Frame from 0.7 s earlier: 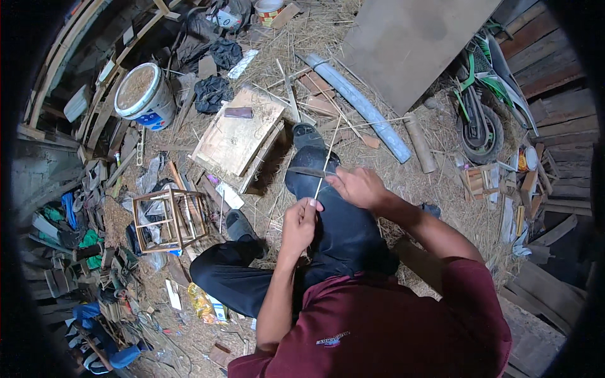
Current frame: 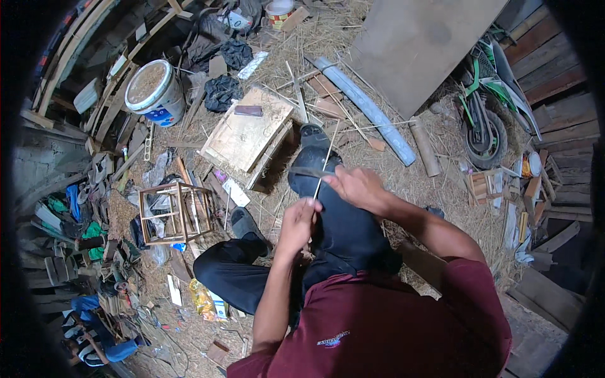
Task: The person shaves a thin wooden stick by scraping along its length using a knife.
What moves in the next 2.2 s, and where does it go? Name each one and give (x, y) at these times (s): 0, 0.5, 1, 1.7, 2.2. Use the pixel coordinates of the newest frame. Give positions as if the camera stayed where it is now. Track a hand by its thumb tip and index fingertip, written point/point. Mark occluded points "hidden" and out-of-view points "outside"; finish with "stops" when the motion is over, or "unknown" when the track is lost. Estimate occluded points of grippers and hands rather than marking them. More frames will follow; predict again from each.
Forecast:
thin wooden stick: (326, 162) (313, 206) (315, 156) (307, 194) (329, 166)
knife with dark blade: (320, 174) (328, 164) (319, 176) (336, 160) (327, 169)
left hand: (311, 201)/(318, 212) (293, 244)/(293, 259) (299, 197)/(309, 205) (292, 234)/(294, 249) (310, 210)/(316, 222)
right hand: (327, 176)/(343, 176) (335, 169)/(350, 172) (328, 178)/(343, 178) (342, 167)/(357, 170) (333, 177)/(349, 174)

